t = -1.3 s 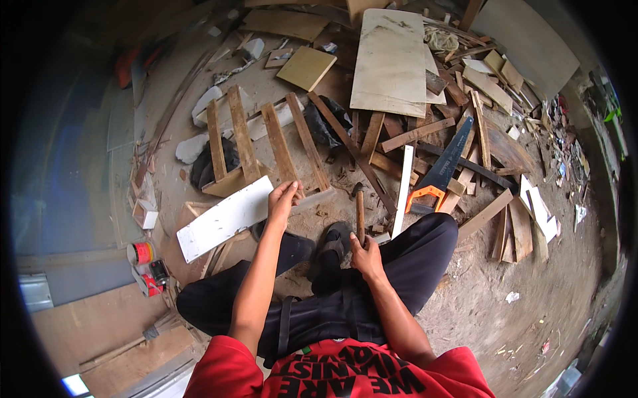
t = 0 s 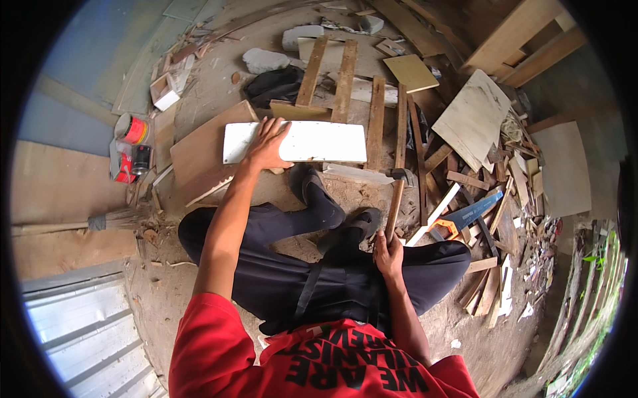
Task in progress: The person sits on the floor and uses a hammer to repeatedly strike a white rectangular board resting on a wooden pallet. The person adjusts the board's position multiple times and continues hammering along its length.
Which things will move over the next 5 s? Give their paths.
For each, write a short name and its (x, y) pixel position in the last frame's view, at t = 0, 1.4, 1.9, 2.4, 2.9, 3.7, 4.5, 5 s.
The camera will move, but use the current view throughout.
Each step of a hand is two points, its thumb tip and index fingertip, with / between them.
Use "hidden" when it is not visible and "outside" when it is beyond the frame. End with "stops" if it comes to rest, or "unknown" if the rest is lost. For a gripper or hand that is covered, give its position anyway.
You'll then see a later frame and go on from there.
white rectangular board: (295, 142) (309, 144) (309, 143) (309, 142) (312, 140) (342, 164) (342, 125) (277, 122)
claw hammer with wooden handle: (395, 205) (351, 188) (360, 185) (358, 183) (365, 177) (364, 220) (370, 184) (396, 196)
left hand: (288, 166)/(288, 122) (303, 166)/(307, 122) (304, 165)/(309, 122) (305, 164)/(309, 122) (299, 160)/(307, 121) (306, 191)/(331, 155) (323, 159)/(334, 141) (271, 149)/(261, 108)
right hand: (381, 231)/(380, 242) (351, 218)/(351, 230) (357, 216)/(354, 229) (356, 214)/(353, 228) (367, 204)/(358, 220) (390, 249)/(383, 273) (381, 229)/(363, 253) (398, 229)/(381, 245)

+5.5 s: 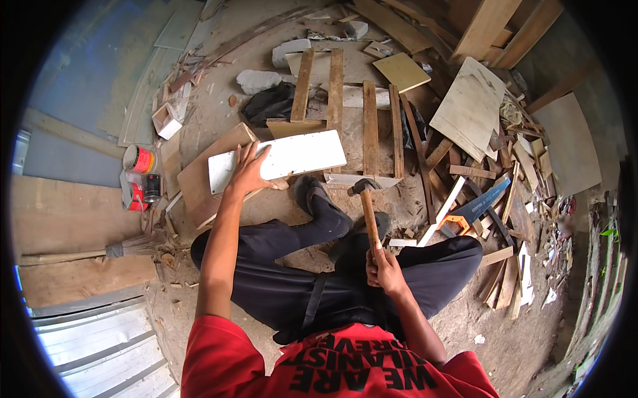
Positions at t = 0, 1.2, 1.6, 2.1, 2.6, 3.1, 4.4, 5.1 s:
white rectangular board: (277, 159) (299, 158) (299, 158) (288, 157) (277, 158) (295, 166) stops
claw hammer with wooden handle: (370, 217) (406, 212) (411, 209) (410, 207) (367, 213) (342, 170) (333, 155) (336, 155)
left hand: (272, 186)/(267, 143) (411, 168)/(405, 172) (397, 114)/(387, 117) (288, 166)/(265, 140) (274, 183)/(259, 141) (287, 188)/(285, 148) stops
right hand: (379, 243)/(369, 260) (403, 232)/(391, 246) (407, 229)/(395, 243) (404, 225)/(398, 240) (371, 239)/(368, 254) (343, 199)/(343, 214) (338, 178)/(340, 200) (336, 182)/(338, 200)

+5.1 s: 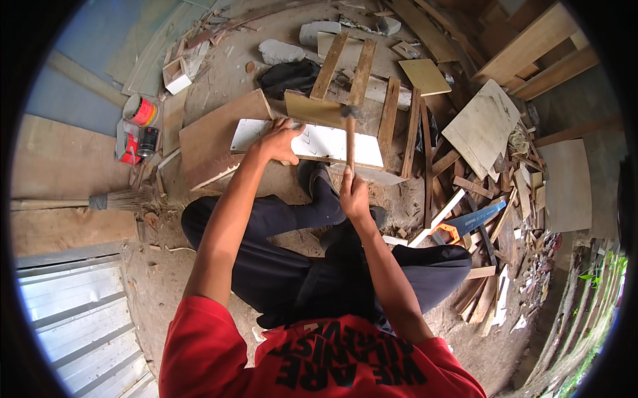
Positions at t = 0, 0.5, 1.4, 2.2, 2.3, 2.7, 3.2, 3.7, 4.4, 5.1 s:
white rectangular board: (308, 141) (307, 140) (307, 140) (307, 143) (309, 144) (306, 140) (307, 140) (309, 140) (336, 121) (355, 181)
claw hammer with wooden handle: (351, 141) (362, 135) (349, 138) (346, 144) (352, 142) (350, 136) (353, 131) (350, 132) (382, 195) (382, 228)
left hand: (290, 161)/(302, 125) (290, 160)/(301, 124) (289, 159)/(303, 124) (291, 164)/(304, 128) (291, 164)/(304, 129) (291, 160)/(304, 125) (291, 161)/(304, 125) (294, 162)/(306, 124) (284, 157)/(304, 138) (281, 193)/(326, 164)
right hand: (346, 168)/(343, 187) (353, 163)/(349, 180) (350, 165)/(353, 181) (356, 158)/(354, 182) (356, 157)/(355, 182) (354, 160)/(352, 183) (356, 151)/(355, 174) (360, 151)/(361, 168) (381, 225)/(371, 240) (395, 247)/(388, 268)

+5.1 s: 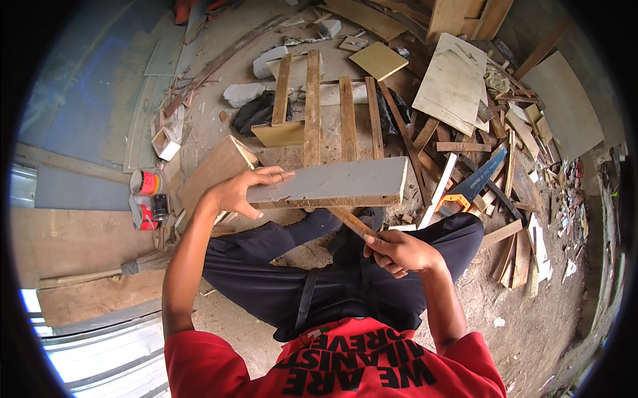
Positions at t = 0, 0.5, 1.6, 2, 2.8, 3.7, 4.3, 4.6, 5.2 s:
white rectangular board: (314, 186) (307, 174) (264, 168) stops
claw hammer with wooden handle: (351, 221) (339, 207) (356, 200) (351, 195) (358, 205) (404, 193) (395, 193) (379, 188) (362, 177)
left hand: (253, 217)/(287, 181) (257, 213)/(284, 177) (258, 194)/(254, 155) (309, 180)/(306, 164) (342, 178)/(338, 176) (348, 173)/(343, 159) (355, 182)/(346, 163) stops
right hand: (367, 235)/(371, 258) (366, 228)/(366, 252) (358, 231)/(361, 246) (352, 229)/(363, 236) (363, 229)/(374, 235) (394, 216)/(394, 229) (388, 218)/(388, 230) (374, 215)/(377, 227) (368, 202)/(373, 214)

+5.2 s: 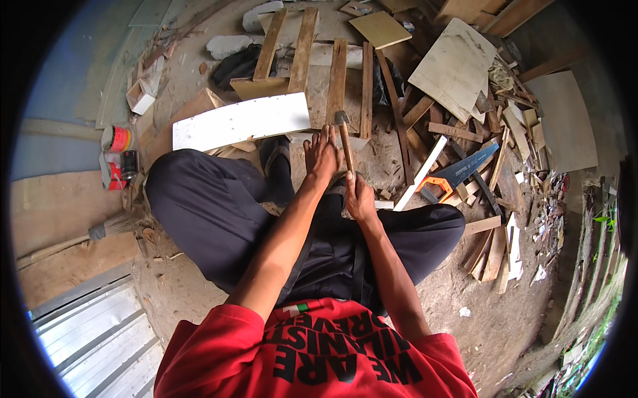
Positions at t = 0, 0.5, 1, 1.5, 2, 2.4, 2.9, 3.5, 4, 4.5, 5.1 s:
claw hammer with wooden handle: (346, 145) (345, 146) (349, 141) (350, 145) (350, 145) (353, 142) (348, 143) (349, 144) (382, 153) (405, 159) (396, 159)
left hand: (337, 150)/(329, 126) (337, 151)/(331, 127) (337, 152)/(330, 127) (338, 152)/(330, 128) (337, 153)/(330, 129) (337, 149)/(331, 126) (337, 151)/(332, 128) (334, 151)/(331, 128) (332, 126)/(329, 124) (365, 116)/(359, 115) (377, 84)/(373, 83)
right hand: (349, 173)/(353, 186) (349, 173)/(353, 186) (352, 172)/(354, 184) (352, 172)/(354, 184) (351, 171)/(355, 182) (354, 171)/(355, 184) (352, 172)/(354, 185) (353, 172)/(356, 185) (378, 176)/(369, 193) (396, 178)/(380, 194) (389, 177)/(372, 193)

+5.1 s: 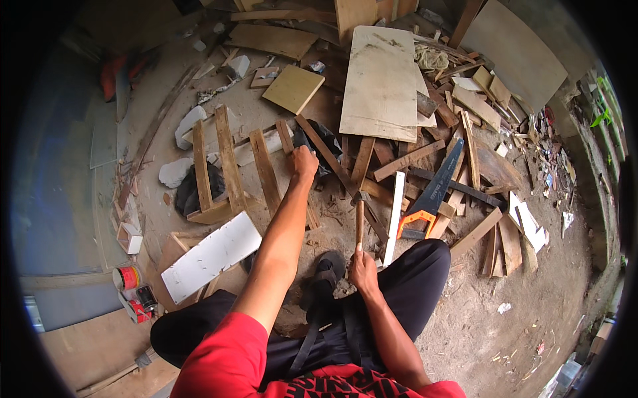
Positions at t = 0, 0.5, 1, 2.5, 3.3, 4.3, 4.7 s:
white rectangular board: (211, 256) (211, 256) (212, 251) (237, 232) (243, 233) (243, 234) hidden
claw hammer with wooden handle: (360, 222) (352, 214) (335, 226) (330, 236) (275, 266) (280, 269) (283, 260)
left hand: (312, 152)/(308, 152) (259, 194)/(259, 186) (218, 279)/(187, 243) (245, 252)/(220, 219) (250, 249)/(229, 217) (251, 251)/(229, 217) unknown
right hand: (359, 245)/(352, 263) (352, 239)/(349, 257) (331, 252)/(336, 267) (330, 268)/(338, 279) (288, 294)/(300, 300) (288, 296)/(297, 301) (294, 286)/(304, 296)

